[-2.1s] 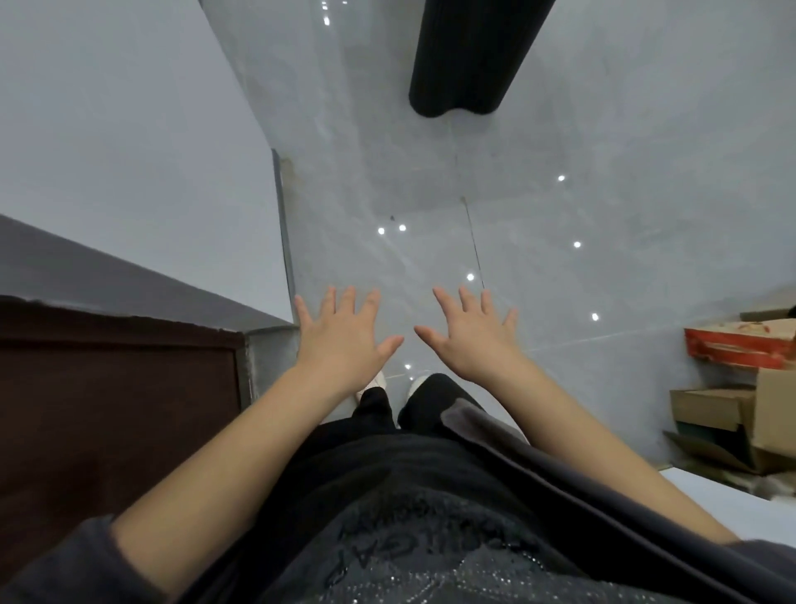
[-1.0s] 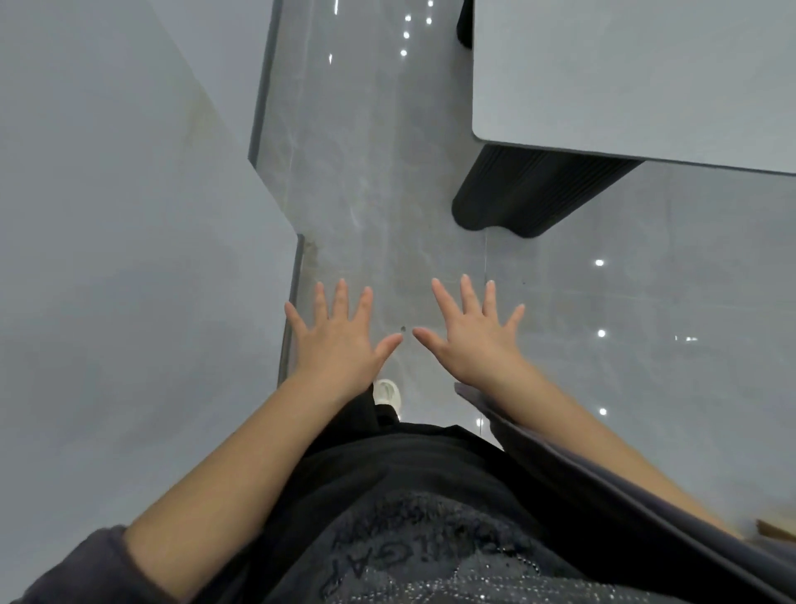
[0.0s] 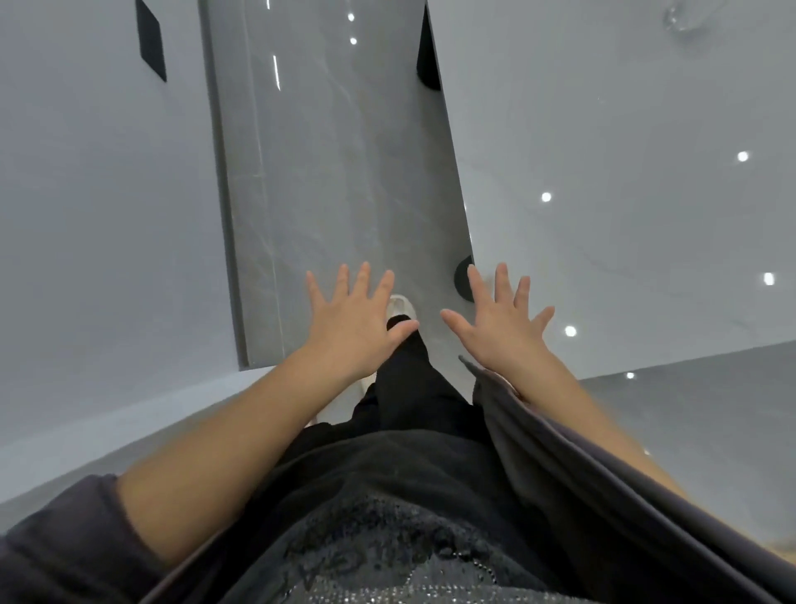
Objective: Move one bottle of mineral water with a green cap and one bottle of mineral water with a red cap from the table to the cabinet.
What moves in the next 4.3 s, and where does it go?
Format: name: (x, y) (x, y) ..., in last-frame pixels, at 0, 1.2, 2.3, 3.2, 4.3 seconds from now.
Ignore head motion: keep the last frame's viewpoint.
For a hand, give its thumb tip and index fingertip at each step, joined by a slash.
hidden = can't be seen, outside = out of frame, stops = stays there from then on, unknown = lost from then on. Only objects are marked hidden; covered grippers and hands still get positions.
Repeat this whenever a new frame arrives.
green-capped water bottle: hidden outside outside outside (320, 56)
left hand: (416, 313)/(388, 262) outside outside outside outside/(293, 20)
right hand: (444, 307)/(474, 263) outside outside outside (230, 6)/(221, 41)

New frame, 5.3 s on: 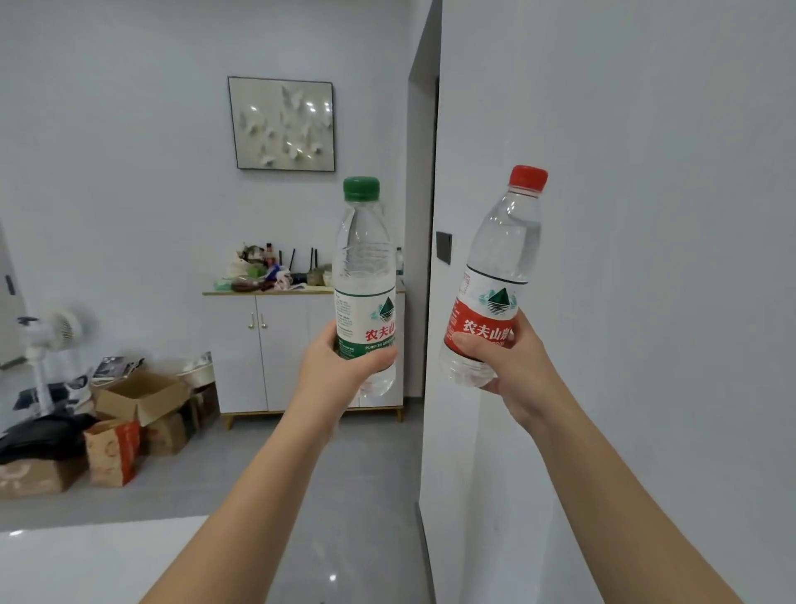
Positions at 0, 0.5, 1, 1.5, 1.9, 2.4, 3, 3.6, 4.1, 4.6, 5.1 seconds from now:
green-capped water bottle: (364, 286) (338, 248) (324, 253) (354, 246) (361, 251) (351, 249) (352, 245) (363, 239) (369, 242) (375, 253) (382, 262)
red-capped water bottle: (496, 276) (457, 262) (419, 261) (415, 250) (407, 251) (391, 250) (387, 247) (392, 241) (396, 243) (396, 254) (398, 261)
left hand: (394, 354)/(376, 320) (369, 308)/(352, 280) (352, 303)/(336, 279) (373, 281)/(360, 263) (378, 281)/(366, 265) (363, 272)/(355, 261) (362, 264)/(356, 256) (371, 255)/(365, 249) (376, 256)/(372, 250) (380, 266)/(376, 263) (388, 273)/(383, 270)
right hand: (453, 339)/(475, 303) (419, 324)/(441, 287) (390, 313)/(408, 283) (393, 286)/(410, 265) (390, 278)/(405, 260) (376, 269)/(390, 256) (375, 264)/(386, 253) (382, 256)/(390, 247) (387, 256)/(395, 249) (389, 267)/(397, 260) (392, 273)/(399, 267)

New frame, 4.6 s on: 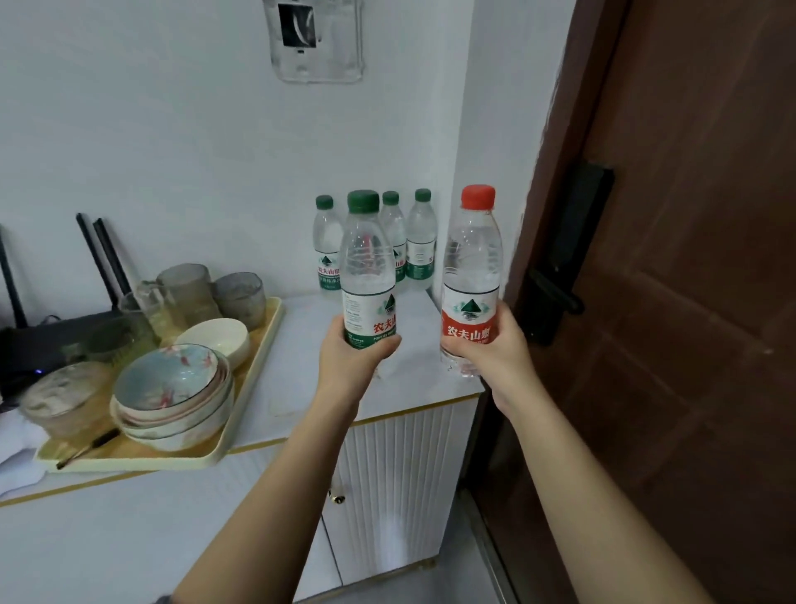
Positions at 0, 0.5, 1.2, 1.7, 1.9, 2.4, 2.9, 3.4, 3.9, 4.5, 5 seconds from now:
green-capped water bottle: (368, 281) (381, 269) (391, 265) (393, 255) (395, 251) (399, 251) (397, 253) (397, 253) hidden hidden hidden
red-capped water bottle: (471, 280) (443, 259) (432, 264) (427, 254) (427, 250) (431, 249) (430, 250) (430, 250) hidden hidden hidden
left hand: (398, 340)/(372, 316) (405, 309)/(383, 294) (410, 307)/(391, 288) (407, 302)/(384, 278) (408, 299)/(387, 275) (412, 300)/(390, 280) (407, 309)/(365, 287) (368, 396)/(306, 395) outside unknown
right hand: (439, 343)/(469, 298) (421, 304)/(440, 275) (415, 309)/(430, 286) (423, 300)/(438, 289) (426, 299)/(440, 294) (423, 298)/(443, 296) (428, 311)/(440, 296) (367, 381)/(353, 346) (305, 582)/(242, 541) outside unknown

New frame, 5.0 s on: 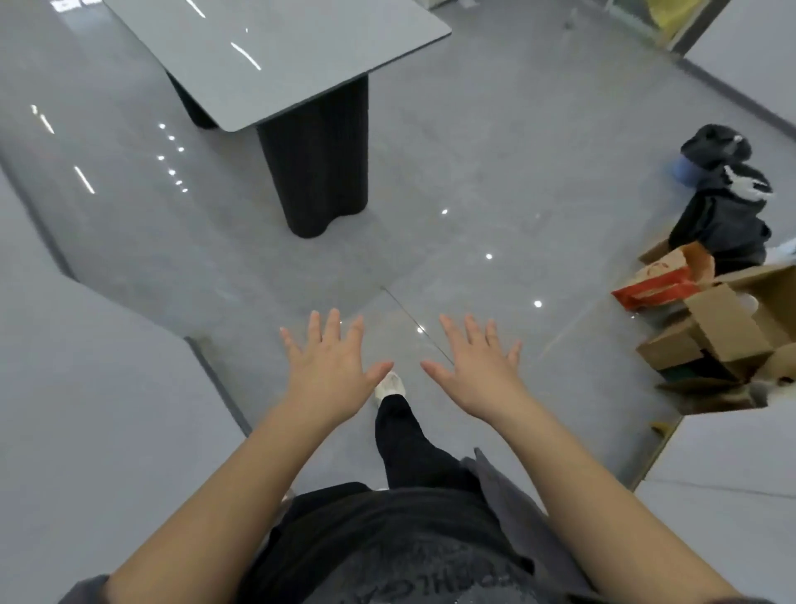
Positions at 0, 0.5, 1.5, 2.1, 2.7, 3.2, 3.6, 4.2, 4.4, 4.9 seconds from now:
left hand: (390, 353)/(358, 309) (347, 250)/(315, 235) (167, 94)/(159, 92) (108, 12)/(109, 14) outside outside outside outside outside outside
right hand: (423, 355)/(446, 310) (360, 238)/(364, 209) (197, 98)/(221, 87) (154, 20)/(181, 17) outside outside outside outside outside outside

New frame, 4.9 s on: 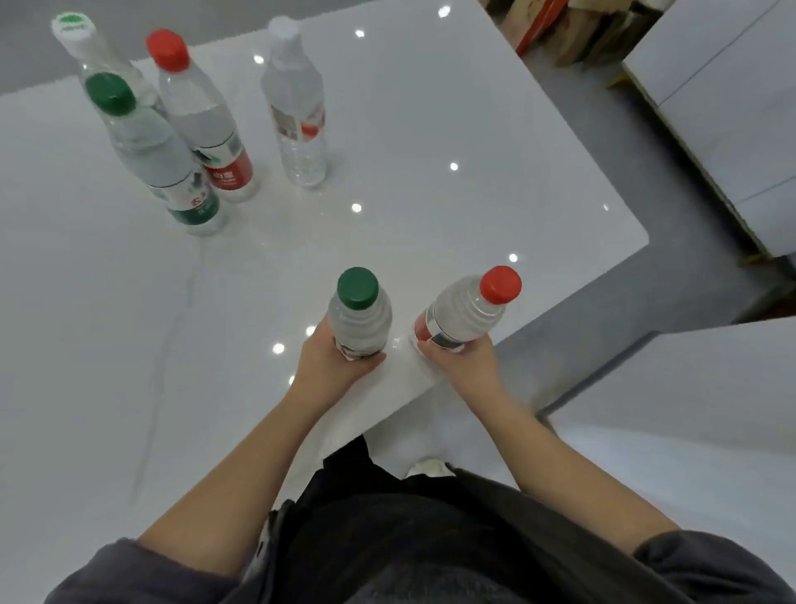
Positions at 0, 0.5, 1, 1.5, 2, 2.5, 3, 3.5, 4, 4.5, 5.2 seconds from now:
green-capped water bottle: (359, 315) (651, 352) outside hidden hidden hidden outside outside outside outside outside
red-capped water bottle with landscape label: (463, 311) (764, 427) outside hidden hidden hidden outside outside outside outside outside
left hand: (382, 353)/(363, 328) (656, 420)/(645, 378) outside outside outside outside outside outside outside outside outside
right hand: (417, 343)/(433, 326) (680, 444)/(718, 424) outside unknown

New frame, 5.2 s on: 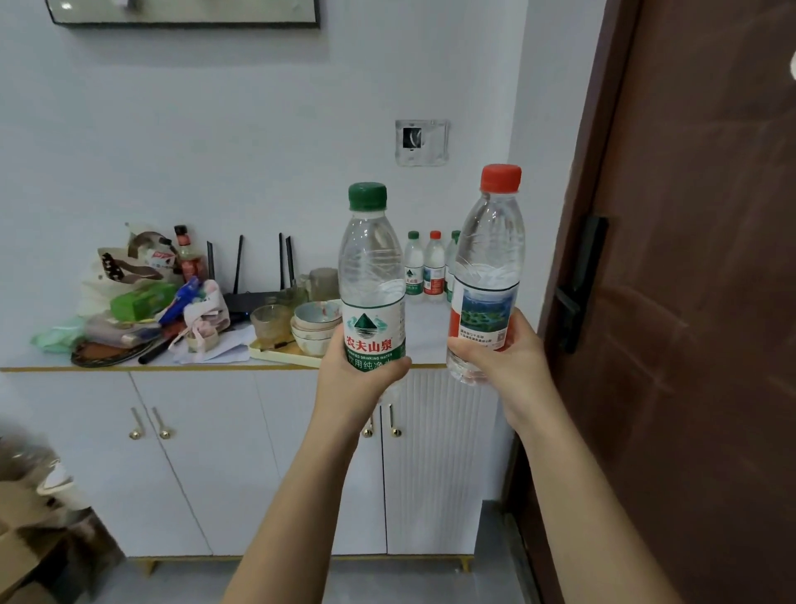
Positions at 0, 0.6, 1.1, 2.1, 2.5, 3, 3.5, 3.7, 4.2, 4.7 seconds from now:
green-capped water bottle: (371, 289) (401, 256) (408, 270) (414, 278) (415, 272) stops
red-capped water bottle with landscape label: (486, 275) (459, 261) (443, 272) (439, 280) (438, 272) stops
left hand: (410, 364)/(380, 323) (422, 306)/(406, 283) (423, 310)/(409, 298) (421, 319)/(411, 306) (421, 309)/(411, 300) (419, 304)/(409, 299) (420, 304)/(409, 299) (422, 305)/(410, 293) (421, 307)/(398, 293) (412, 355)/(381, 346)
right hand: (448, 344)/(474, 303) (437, 301)/(457, 280) (430, 308)/(444, 292) (434, 318)/(448, 307) (436, 309)/(447, 305) (439, 303)/(446, 306) (437, 300)/(445, 304) (442, 302)/(455, 307) (439, 313)/(451, 305) (424, 351)/(419, 328)

